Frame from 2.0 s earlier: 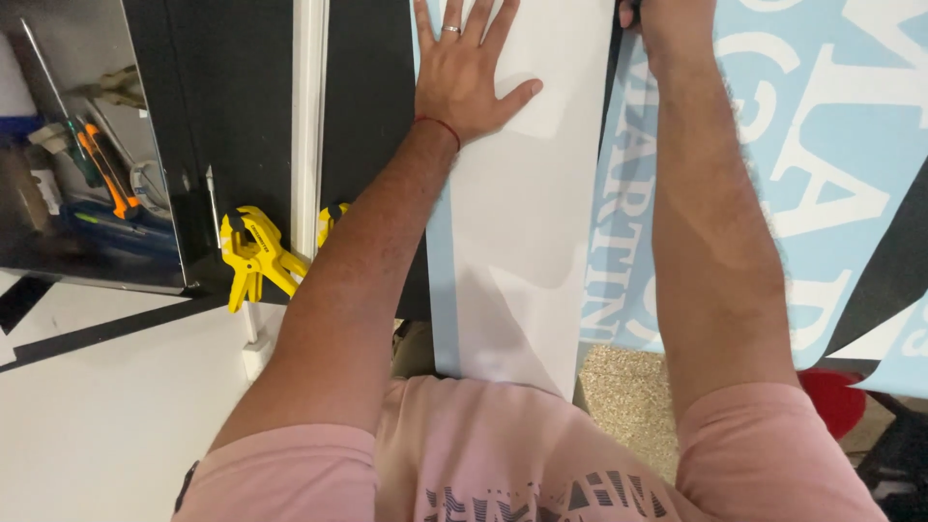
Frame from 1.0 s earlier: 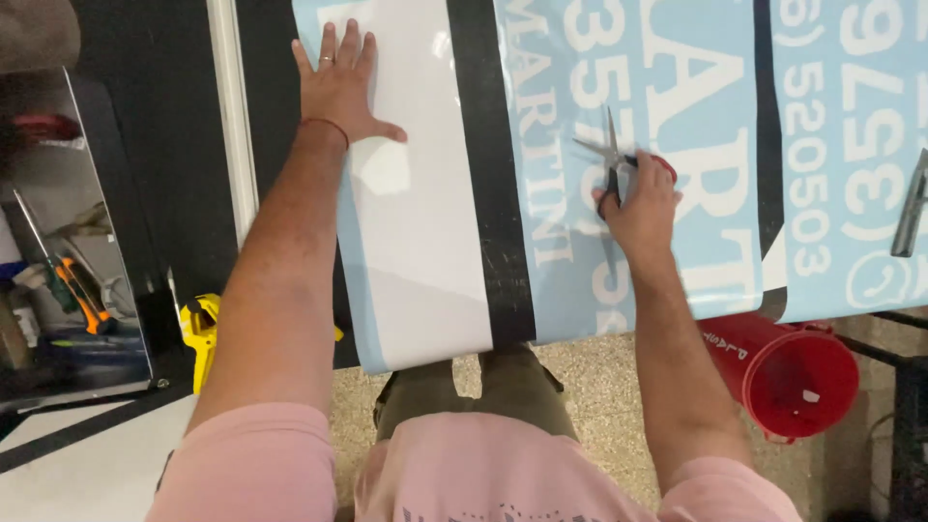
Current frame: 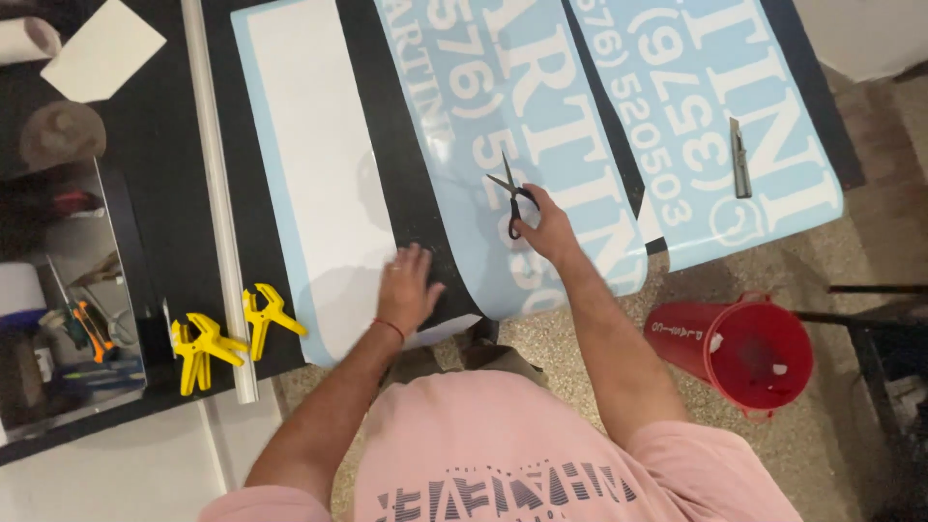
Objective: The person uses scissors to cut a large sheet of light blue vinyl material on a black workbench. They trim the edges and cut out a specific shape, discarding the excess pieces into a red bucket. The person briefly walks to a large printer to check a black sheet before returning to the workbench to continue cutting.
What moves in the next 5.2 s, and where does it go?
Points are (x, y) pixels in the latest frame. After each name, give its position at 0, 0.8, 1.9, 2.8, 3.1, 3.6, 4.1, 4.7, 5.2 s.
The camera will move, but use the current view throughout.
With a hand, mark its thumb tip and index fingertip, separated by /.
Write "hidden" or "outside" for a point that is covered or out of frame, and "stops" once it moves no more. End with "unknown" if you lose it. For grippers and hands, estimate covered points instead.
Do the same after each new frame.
black and red scissors: (515, 193) (604, 387) (713, 155) (842, 236) (868, 219) (826, 218) (624, 253) (536, 295) (539, 303)
white vinyl strip with light blue border: (322, 181) (322, 181) (322, 181) (322, 181) (322, 181) (322, 181) (341, 219) (399, 203) (386, 208)
light blue vinyl sheet with white lettering: (515, 123) (499, 146) (553, 97) (696, 96) (700, 85) (702, 70) (697, 99) stops
left hand: (442, 285)/(428, 253) (473, 258)/(454, 216) (581, 284)/(575, 252) (658, 241)/(651, 206) (665, 236)/(661, 198) (541, 268)/(521, 246) (429, 300)/(393, 289) (417, 241)/(403, 220) (419, 250)/(399, 231)
right hand: (513, 224)/(527, 186) (584, 401)/(605, 378) (699, 191)/(713, 159) (827, 234)/(851, 223) (832, 229)/(864, 221) (796, 239)/(835, 216) (628, 283)/(629, 247) (541, 322)/(544, 289) (545, 329)/(546, 298)

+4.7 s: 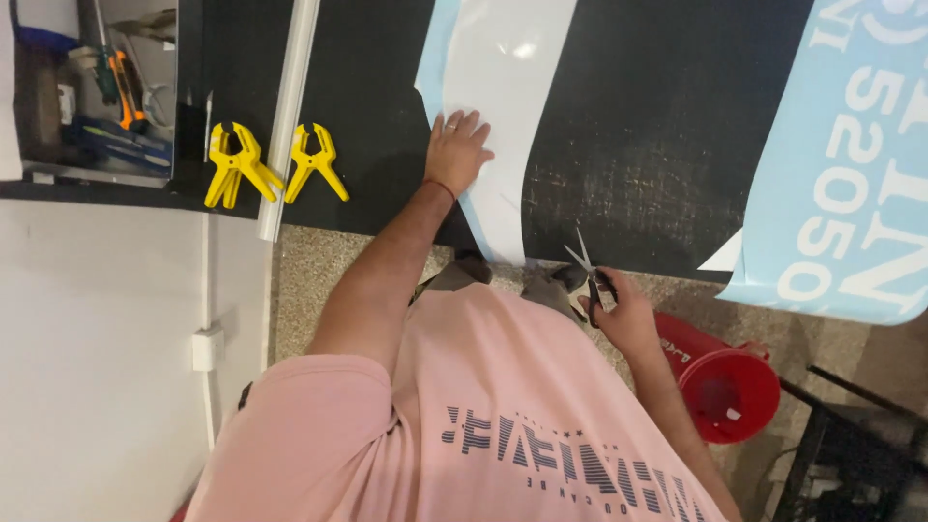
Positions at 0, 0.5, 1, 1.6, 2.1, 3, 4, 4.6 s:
black and red scissors: (592, 273) (591, 281) (609, 276) (551, 327) (535, 335) (551, 340) (548, 337) (544, 329)
white vinyl strip with light blue border: (490, 101) (476, 102) (477, 125) (473, 162) (468, 196) (473, 219) stops
left hand: (495, 155)/(491, 125) (495, 167)/(485, 137) (518, 261)/(495, 258) (490, 308)/(481, 300) (490, 316)/(480, 307) (496, 315)/(488, 306) (502, 317)/(493, 308) (506, 314)/(495, 305)
right hand: (583, 301)/(602, 270) (585, 309)/(599, 279) (614, 309)/(614, 276) (551, 344)/(552, 335) (544, 358)/(550, 351) (553, 362)/(543, 342) (551, 359)/(539, 336) (546, 348)/(534, 329)

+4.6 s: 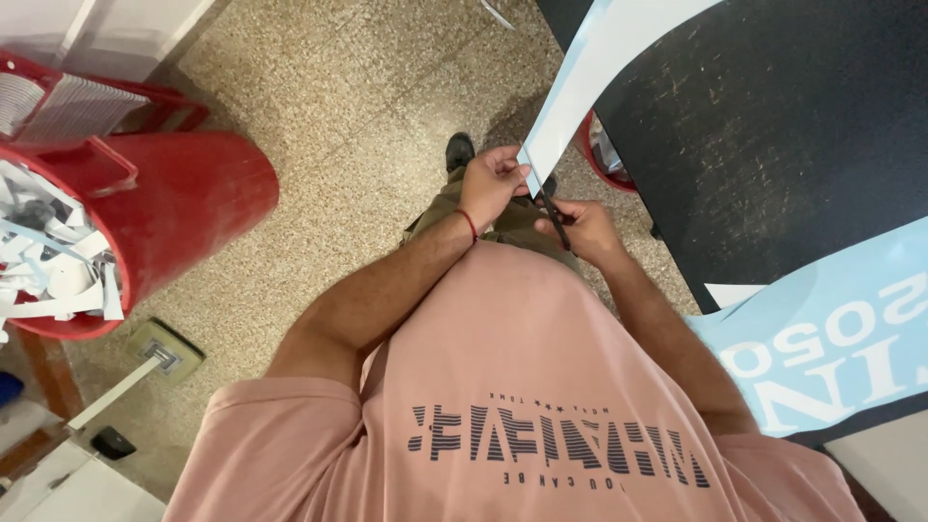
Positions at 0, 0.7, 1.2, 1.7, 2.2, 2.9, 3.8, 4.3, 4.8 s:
black and red scissors: (550, 209) (550, 208) (560, 239) (520, 207) (474, 231) (537, 296) (682, 212) (644, 231) (703, 269)
white vinyl strip with light blue border: (616, 32) (642, 24) outside outside outside outside outside outside outside
small light blue vinyl scrap: (531, 183) (534, 190) (461, 204) (162, 234) hidden hidden hidden hidden hidden
left hand: (529, 165)/(523, 149) (536, 183)/(528, 165) (452, 195)/(453, 187) (159, 242)/(151, 244) (145, 188)/(125, 193) (575, 78)/(542, 46) unknown
right hand: (535, 225)/(539, 202) (534, 229)/(540, 215) (543, 260)/(548, 238) (514, 227)/(515, 213) (459, 243)/(472, 226) (521, 292)/(534, 295) (645, 220)/(672, 214) (620, 219)/(639, 227) (709, 250)/(693, 243)

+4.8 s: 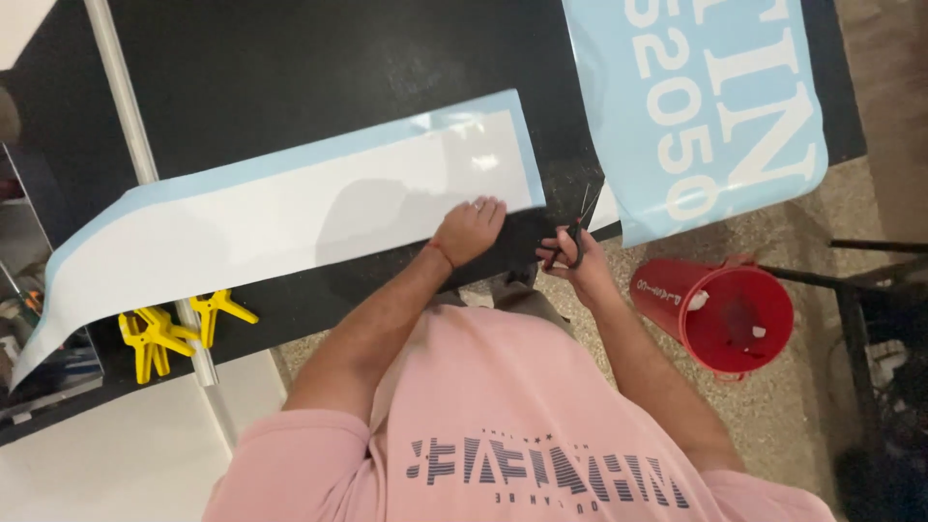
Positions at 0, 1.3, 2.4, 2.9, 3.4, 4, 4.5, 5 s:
black and red scissors: (579, 229) (545, 243) (543, 256) (545, 257) (549, 266) (549, 273) (556, 268) (556, 268)
white vinyl strip with light blue border: (290, 218) (360, 233) (362, 253) (372, 252) (378, 245) (373, 270) (379, 258) (377, 249)
left hand: (503, 210)/(502, 200) (484, 186)/(489, 149) (481, 210)/(492, 202) (508, 231)/(501, 198) (526, 244)/(518, 209) (525, 257)/(528, 272) (529, 261)/(530, 237) (510, 336)/(516, 286)
right hand: (557, 228)/(556, 226) (521, 292)/(524, 253) (516, 307)/(525, 272) (517, 308)/(527, 279) (519, 306)/(528, 282) (528, 320)/(526, 294) (529, 308)/(538, 299) (527, 303)/(543, 301)

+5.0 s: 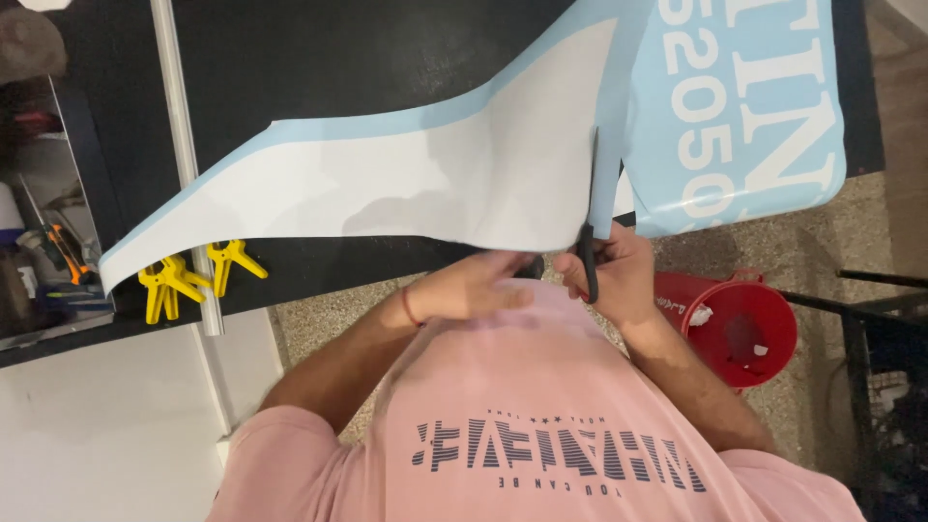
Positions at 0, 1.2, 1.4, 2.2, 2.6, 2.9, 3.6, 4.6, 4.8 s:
black and red scissors: (587, 225) (662, 287) (689, 290) (673, 270) (673, 270) (674, 265) (665, 262) (681, 270) (679, 266)
white vinyl strip with light blue border: (420, 174) (493, 183) (516, 168) (487, 203) (490, 216) (496, 219) (514, 243) stops
left hand: (536, 287)/(543, 245) (618, 120)/(578, 91) (621, 137)/(575, 105) (598, 159)/(586, 107) (599, 167)/(602, 120) (601, 169)/(598, 120) (608, 186)/(613, 148) (628, 212)/(594, 160) (626, 210)/(597, 162)
right hand: (556, 257)/(570, 260) (646, 326)/(638, 295) (697, 352)/(655, 308) (661, 332)/(650, 294) (664, 328)/(662, 303) (660, 325)/(667, 305) (641, 325)/(666, 298) (642, 300)/(661, 316) (648, 295)/(661, 314)

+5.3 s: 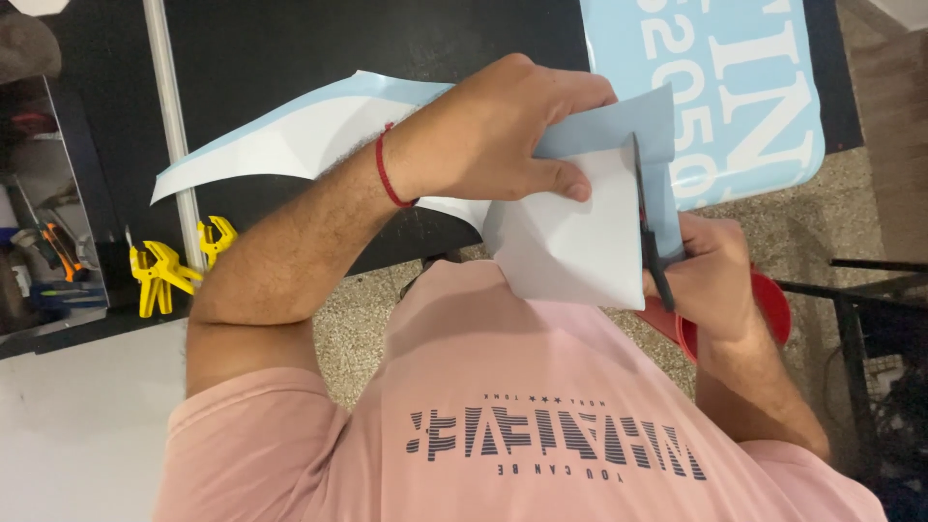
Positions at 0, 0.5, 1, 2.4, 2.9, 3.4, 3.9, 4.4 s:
black and red scissors: (647, 232) (647, 228) (653, 214) (771, 392) (772, 399) (643, 252) (552, 218) (531, 192)
white vinyl strip with light blue border: (486, 215) (478, 216) (477, 213) (535, 171) (541, 161) (502, 135) (473, 115) (450, 100)
narrow light blue vinyl offcut: (660, 174) (657, 171) (671, 173) (800, 356) hidden hidden hidden hidden
left hand: (589, 191)/(569, 147) (589, 190)/(553, 143) (598, 200)/(570, 150) (518, 131)/(493, 107) (525, 125)/(494, 105) unknown
right hand: (614, 270)/(636, 254) (613, 266)/(639, 262) (622, 270)/(625, 234) (757, 375)/(761, 397) (752, 400)/(764, 424) (617, 273)/(631, 252) (530, 255)/(544, 213) (511, 225)/(524, 193)

